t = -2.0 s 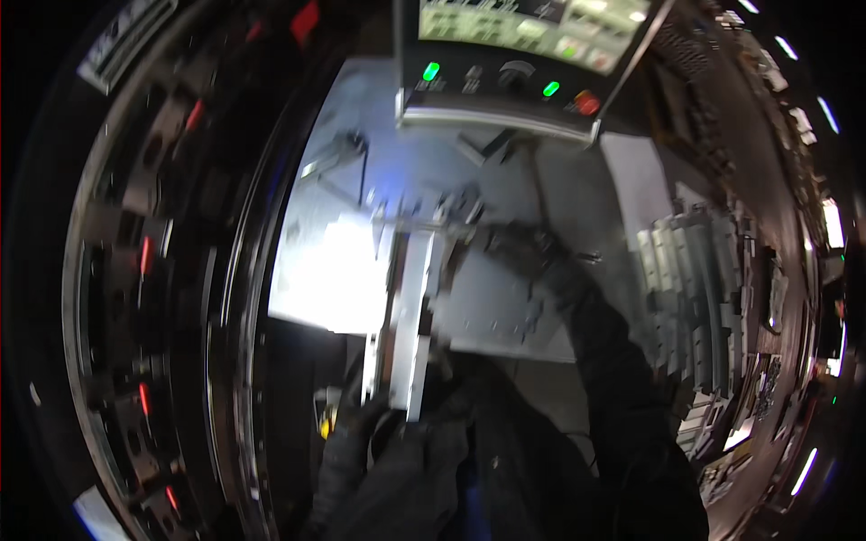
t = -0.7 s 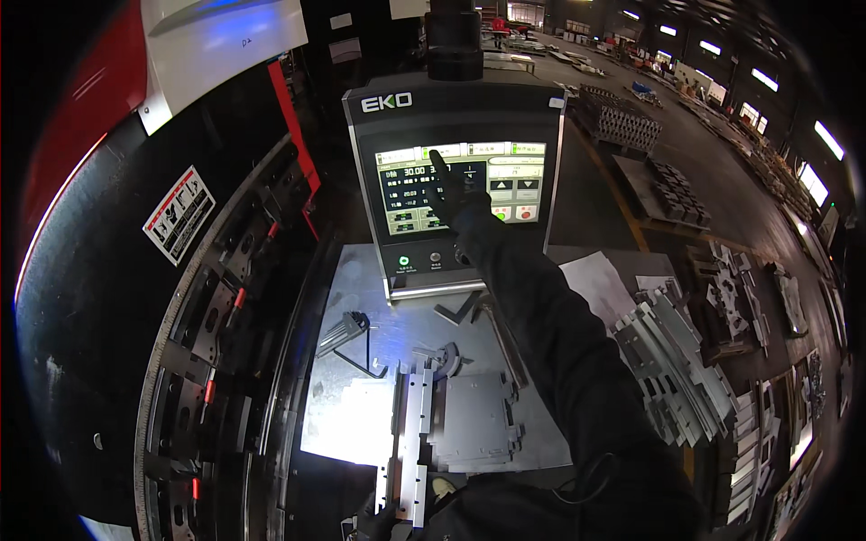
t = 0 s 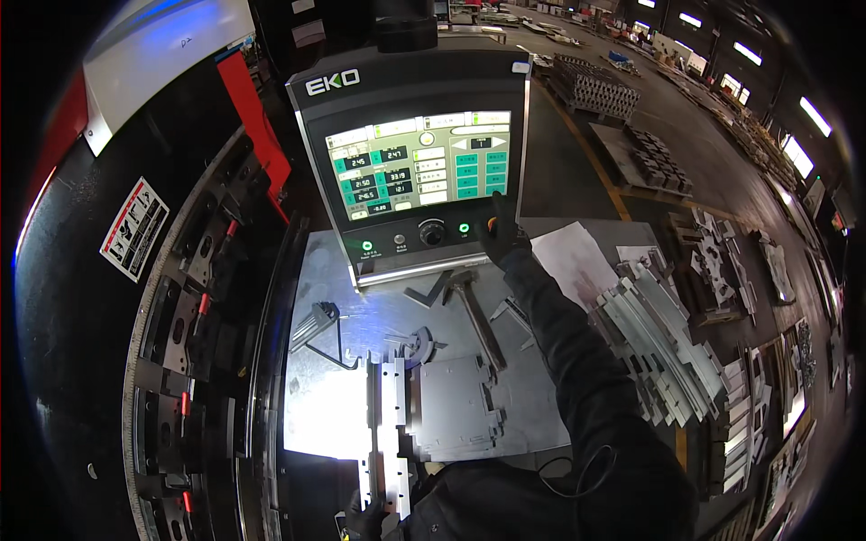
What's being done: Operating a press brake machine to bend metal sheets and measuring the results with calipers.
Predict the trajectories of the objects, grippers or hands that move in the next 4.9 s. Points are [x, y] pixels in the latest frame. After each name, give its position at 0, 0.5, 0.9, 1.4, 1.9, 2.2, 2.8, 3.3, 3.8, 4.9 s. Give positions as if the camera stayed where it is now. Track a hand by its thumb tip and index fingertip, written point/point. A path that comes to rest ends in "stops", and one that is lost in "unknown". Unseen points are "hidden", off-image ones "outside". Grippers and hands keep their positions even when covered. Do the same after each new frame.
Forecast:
bent sheet metal channel: [387, 438] [385, 436] [384, 437] [387, 439] [378, 458] [368, 513] outside outside outside outside
left hand: [383, 497]/[378, 485] [383, 498]/[377, 485] [382, 500]/[376, 487] [389, 498]/[378, 486] [377, 523]/[363, 507] outside outside outside outside outside
right hand: [480, 217]/[496, 185] [487, 212]/[504, 180] [482, 177]/[494, 145] [482, 218]/[495, 193] [406, 413]/[395, 415] [349, 461]/[370, 472] outside [265, 535]/[271, 540] [261, 521]/[263, 529] [260, 536]/outside

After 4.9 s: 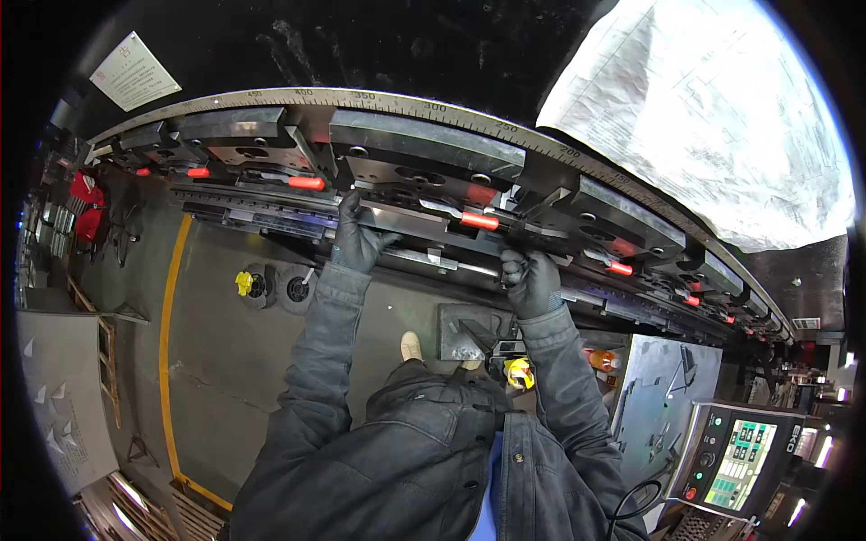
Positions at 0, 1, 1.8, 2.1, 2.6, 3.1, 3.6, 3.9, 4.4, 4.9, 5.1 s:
bent sheet metal channel: [444, 230] [409, 207] [402, 210] [425, 222] [431, 220] [435, 219] [431, 249] [453, 309] [576, 395] [612, 406] [607, 407]
digital caliper: [627, 490] [627, 490] [627, 490] [627, 490] [627, 490] [627, 490] [627, 490] [627, 490] [627, 490] [594, 502] [597, 521]
left hand: [352, 190]/[375, 184] [314, 168]/[336, 158] [307, 177]/[325, 160] [318, 177]/[344, 171] [324, 178]/[352, 171] [328, 177]/[353, 172] [324, 212]/[347, 205] [365, 292]/[385, 277] [588, 360]/[587, 361] [650, 396]/[637, 383] [641, 403]/[628, 385]
right hand: [523, 242]/[510, 236] [509, 223]/[502, 212] [492, 220]/[484, 210] [494, 227]/[483, 222] [500, 231]/[489, 227] [502, 228]/[492, 226] [494, 255]/[481, 254] [520, 352]/[502, 350] [573, 497]/[588, 493] [572, 506]/[575, 507] [571, 519]/[574, 520]

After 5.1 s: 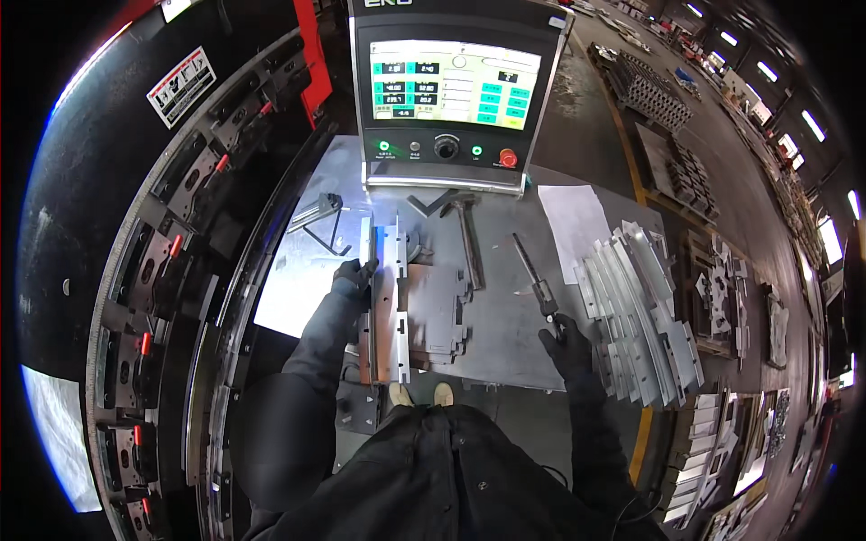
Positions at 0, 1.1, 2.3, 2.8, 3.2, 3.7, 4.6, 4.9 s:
bent sheet metal channel: [384, 300] [397, 305] [397, 305] [396, 309] [396, 307] [397, 308] [391, 341] [391, 343]
digital caliper: [545, 300] [435, 333] [438, 332] [440, 332] [440, 333] [439, 334] [443, 267] [440, 261]
left hand: [379, 257]/[364, 270] [360, 358]/[366, 352] [375, 376]/[370, 355] [372, 376]/[367, 357] [377, 378]/[371, 356] [384, 383]/[382, 367] [366, 404]/[362, 392] [364, 406]/[359, 393]
right hand: [544, 331]/[551, 321] [465, 345]/[462, 317] [472, 343]/[466, 316] [476, 343]/[468, 316] [472, 343]/[465, 318] [470, 346]/[467, 320] [467, 284]/[464, 265] [462, 276]/[459, 258]

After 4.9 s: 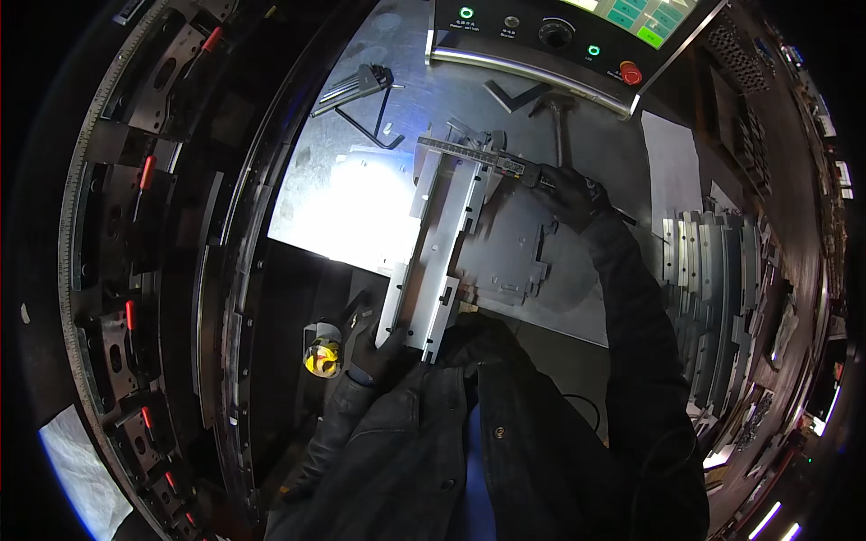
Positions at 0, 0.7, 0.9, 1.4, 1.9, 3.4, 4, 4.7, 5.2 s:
bent sheet metal channel: [436, 252] [432, 253] [432, 253] [437, 250] [447, 240] [447, 237] [446, 238] [446, 219] [453, 217]
digital caliper: [522, 172] [523, 172] [521, 169] [523, 167] [491, 290] [492, 286] [491, 290] [512, 325] [542, 316]
left hand: [399, 327]/[393, 309] [402, 332]/[397, 314] [400, 331]/[396, 314] [404, 332]/[398, 308] [414, 331]/[413, 305] [415, 324]/[412, 304] [412, 322]/[408, 300] [350, 275]/[429, 276] [414, 277]/[421, 255]
right hand: [538, 189]/[536, 167] [540, 192]/[540, 168] [537, 190]/[539, 169] [543, 199]/[545, 173] [521, 302]/[520, 271] [517, 301]/[521, 272] [513, 302]/[520, 272] [498, 310]/[500, 292] [524, 308]/[535, 289]

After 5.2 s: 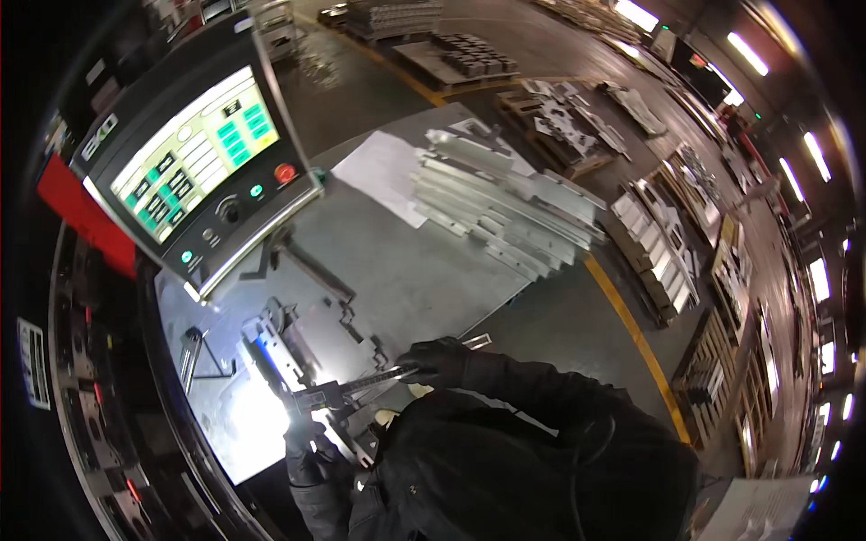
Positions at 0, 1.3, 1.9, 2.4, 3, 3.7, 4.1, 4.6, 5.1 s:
bent sheet metal channel: [295, 381] [365, 482] [441, 475] [457, 487] [355, 398] [501, 169] [500, 166] [529, 151] [566, 128]
digital caliper: [379, 379] [381, 276] stops
left hand: [313, 436]/[307, 419] [352, 500]/[338, 481] [427, 515]/[430, 508] [439, 525]/[443, 515] [348, 436]/[348, 388] [387, 271]/[390, 260] [391, 300]/[396, 290] [416, 305]/[419, 292] [521, 200]/[512, 201]
right hand: [408, 372]/[398, 355] [410, 489]/[359, 469] [486, 496]/[466, 497] [498, 511]/[477, 510] [467, 415]/[457, 367] [557, 209]/[551, 166] [559, 211]/[551, 170] [574, 192]/[572, 159] [617, 181]/[617, 145]

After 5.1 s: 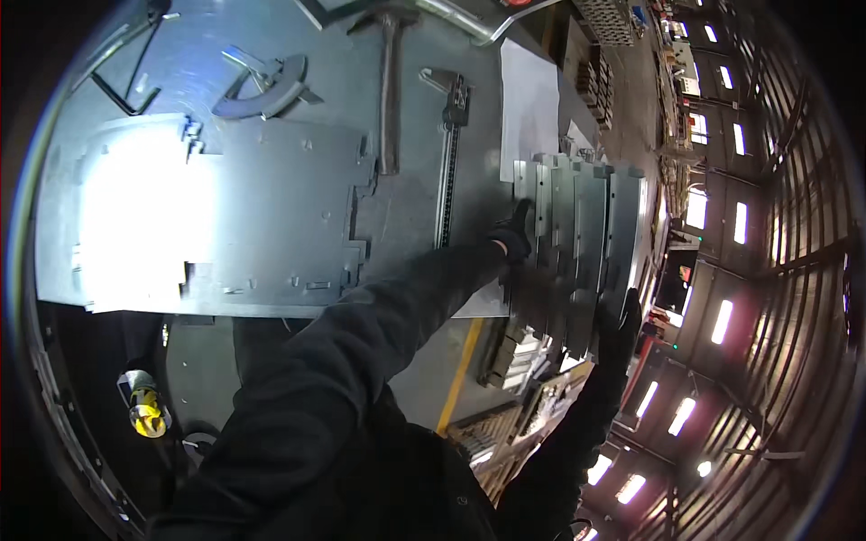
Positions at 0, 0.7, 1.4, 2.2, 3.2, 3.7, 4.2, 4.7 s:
bent sheet metal channel: [620, 243] [630, 252] [576, 238] [587, 245] stops
left hand: [529, 222]/[515, 209] [552, 245]/[567, 209] [526, 255]/[551, 218] [252, 199]/[248, 181] [248, 202]/[244, 187] [245, 200]/[241, 188] unknown
right hand: [603, 305]/[627, 290] [606, 315]/[633, 300] [570, 292]/[604, 280] outside outside outside outside outside

